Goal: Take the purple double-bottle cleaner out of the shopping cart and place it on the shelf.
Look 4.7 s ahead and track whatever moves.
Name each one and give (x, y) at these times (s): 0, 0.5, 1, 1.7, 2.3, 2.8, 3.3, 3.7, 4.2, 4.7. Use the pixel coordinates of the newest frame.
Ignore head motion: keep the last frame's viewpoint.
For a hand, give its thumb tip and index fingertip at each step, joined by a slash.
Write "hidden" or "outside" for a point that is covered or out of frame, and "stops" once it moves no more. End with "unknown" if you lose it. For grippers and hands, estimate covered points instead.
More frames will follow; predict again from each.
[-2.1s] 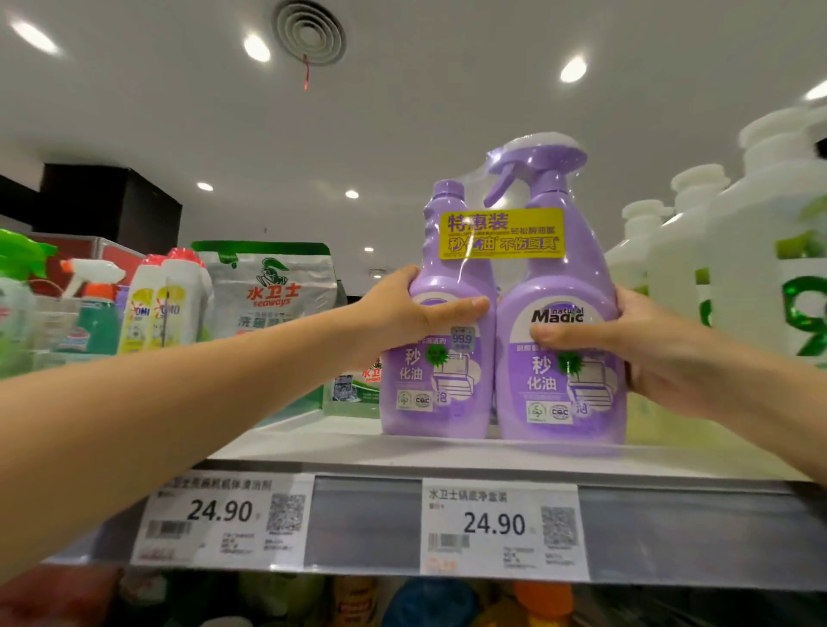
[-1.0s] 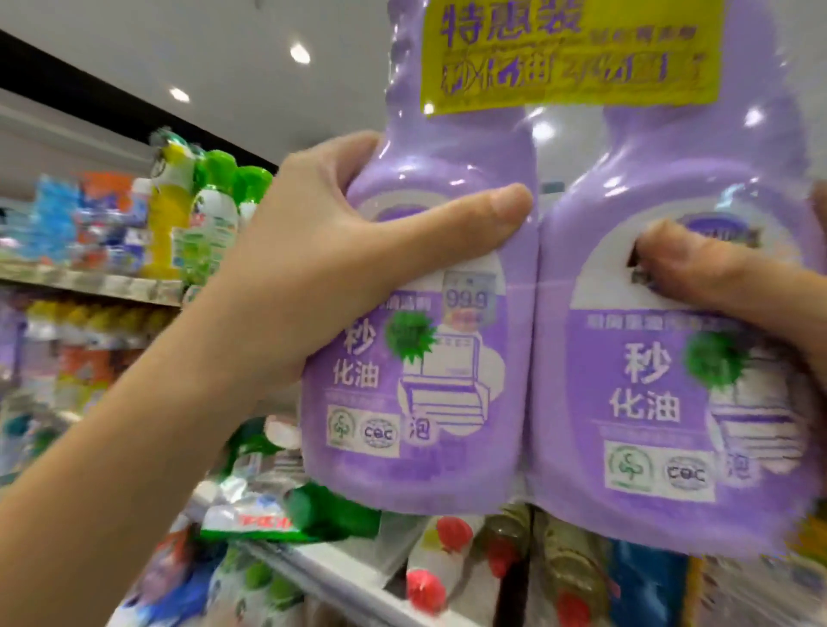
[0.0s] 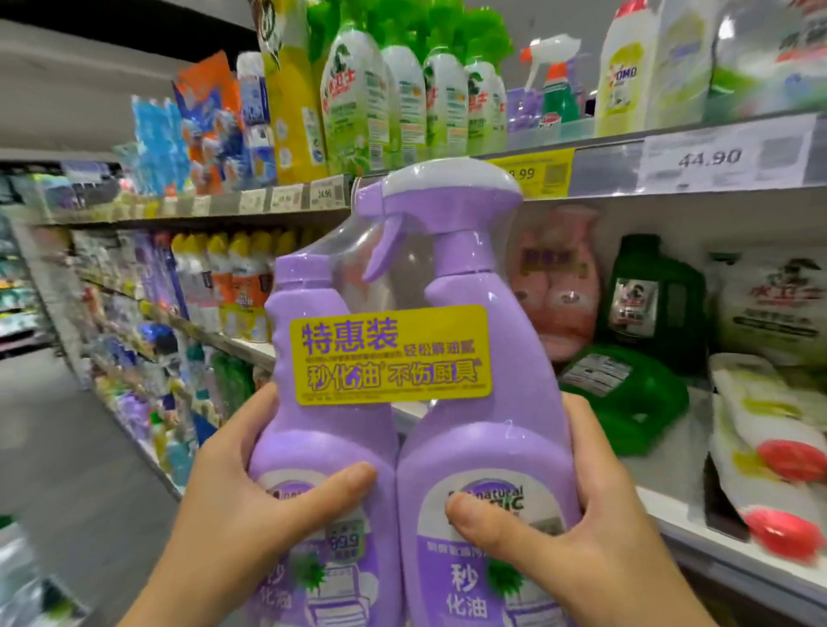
purple twin-bottle cleaner pack: (407, 446) (404, 453) outside outside outside outside (675, 623) outside outside hidden
left hand: (358, 504)/(334, 384) (374, 483)/(372, 412) outside/(429, 570) outside outside/(626, 606) outside/(607, 583) outside/(601, 564) outside outside unknown
right hand: (455, 550)/(491, 413) (429, 521)/(471, 436) outside outside outside outside outside outside outside unknown

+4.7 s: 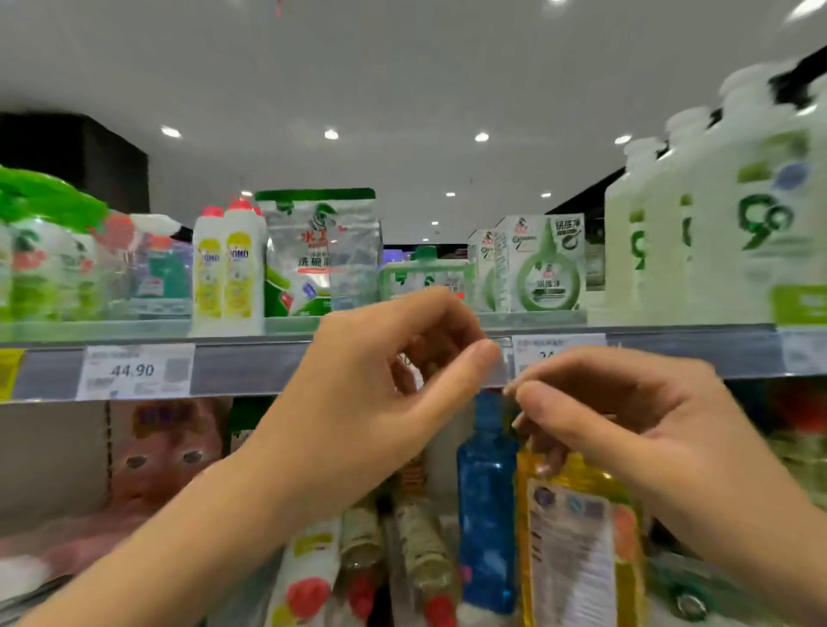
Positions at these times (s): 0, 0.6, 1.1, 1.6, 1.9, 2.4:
left hand: (513, 351)/(499, 361) (468, 228)/(469, 236) unknown
right hand: (519, 403)/(509, 406) (538, 214)/(585, 209) (525, 237)/(531, 254) (540, 248)/(534, 261) (529, 240)/(544, 234) (647, 431)/(631, 407)

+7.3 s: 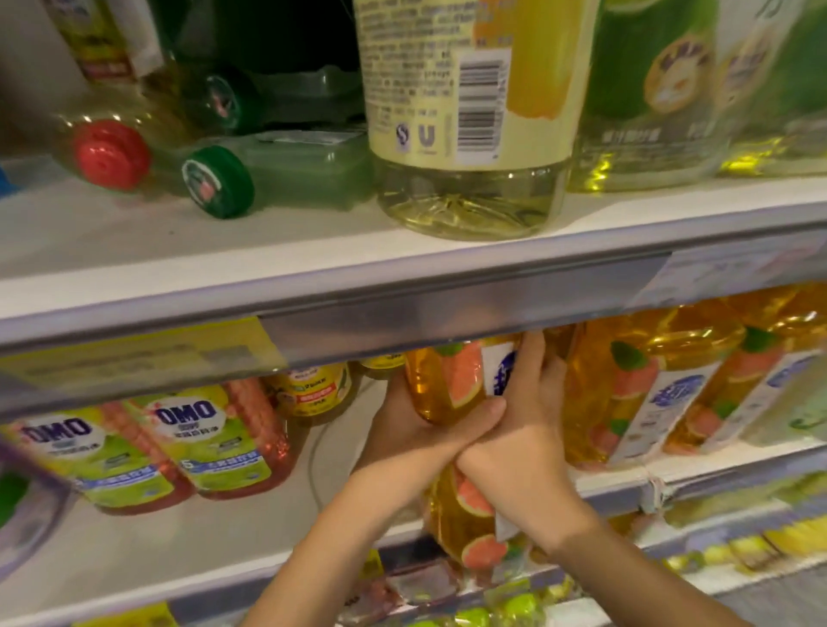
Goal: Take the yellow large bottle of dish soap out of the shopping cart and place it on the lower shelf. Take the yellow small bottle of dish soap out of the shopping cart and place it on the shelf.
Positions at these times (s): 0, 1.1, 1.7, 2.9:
large amber dish soap pump bottle: (468, 433) (489, 392) (470, 379) (470, 379)
yellow OMO dish soap bottle with red pump: (472, 84) (472, 84) (472, 84) (401, 85)
left hand: (503, 408)/(460, 355) (465, 372)/(462, 355) unknown
right hand: (443, 416)/(505, 321) (461, 394)/(522, 317) unknown

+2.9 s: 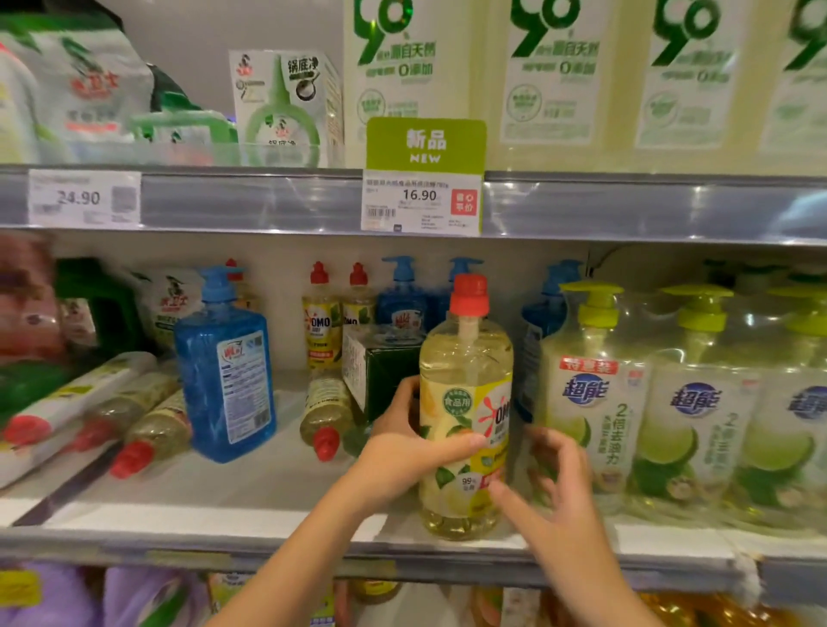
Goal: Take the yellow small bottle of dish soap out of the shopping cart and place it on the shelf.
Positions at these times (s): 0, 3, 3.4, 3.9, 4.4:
yellow OMO dish soap bottle with red pump: (465, 420) (439, 573) (437, 596) (406, 596) (406, 596)
left hand: (488, 444)/(446, 378) (444, 589)/(426, 543) (430, 575)/(426, 564) outside (386, 418)/(357, 355)
right hand: (477, 485)/(518, 427) (423, 626)/(461, 574) outside/(444, 574) outside (399, 445)/(434, 395)

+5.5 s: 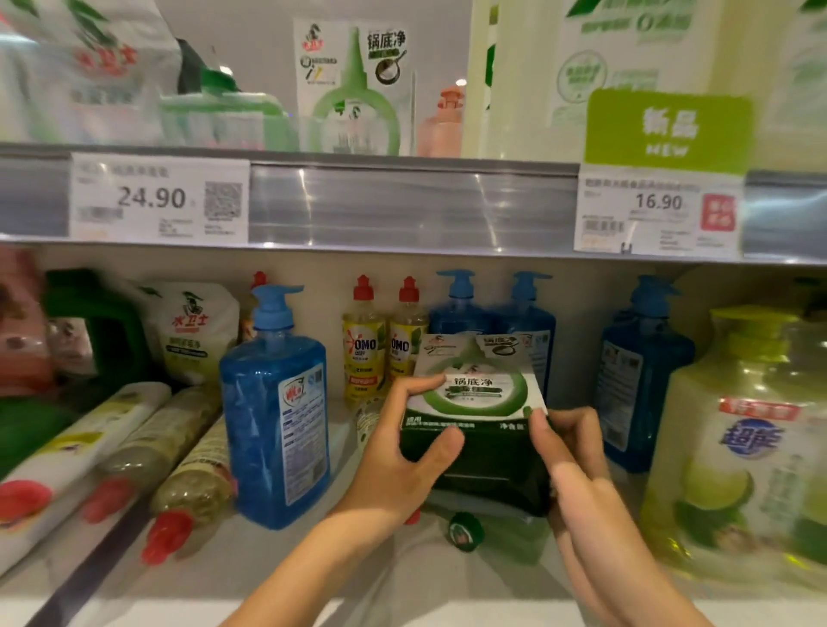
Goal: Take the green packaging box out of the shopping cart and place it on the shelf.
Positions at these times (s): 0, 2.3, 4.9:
green and white pot cleaner box: (476, 414) hidden (357, 83)

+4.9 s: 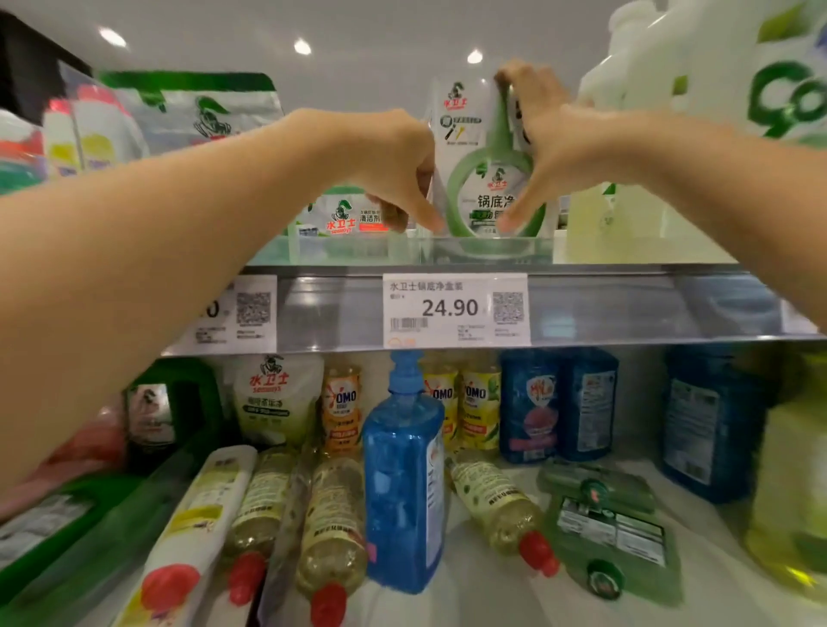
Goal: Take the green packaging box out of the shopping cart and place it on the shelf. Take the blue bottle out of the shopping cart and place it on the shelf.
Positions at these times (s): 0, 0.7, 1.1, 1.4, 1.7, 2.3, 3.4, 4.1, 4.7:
blue pump bottle: (406, 485) (406, 485) (409, 478) (402, 475) (404, 467) (430, 489) (436, 485) (436, 465) (427, 414)
flat pale green bottle with green cap: (614, 546) (614, 546) (614, 546) (614, 546) (614, 546) (614, 546) (614, 546) (614, 546) (526, 623)
flat pale green bottle with green cap: (597, 487) (597, 487) (597, 487) (597, 487) (597, 487) (597, 487) (603, 483) (613, 503) (544, 566)
left hand: (448, 220)/(414, 214) (468, 431)/(444, 477) (441, 438)/(391, 398) (442, 428)/(388, 398) (456, 425)/(381, 401) (447, 434)/(421, 406) (451, 457)/(432, 451) (464, 446)/(424, 430) (456, 383)/(400, 364)
right hand: (487, 243)/(492, 82) (486, 469)/(484, 454) (381, 532)/(427, 433) (390, 496)/(403, 438) (391, 500)/(394, 442) (448, 530)/(431, 464) (594, 520)/(566, 463) (603, 524)/(583, 473) (523, 610)/(504, 506)

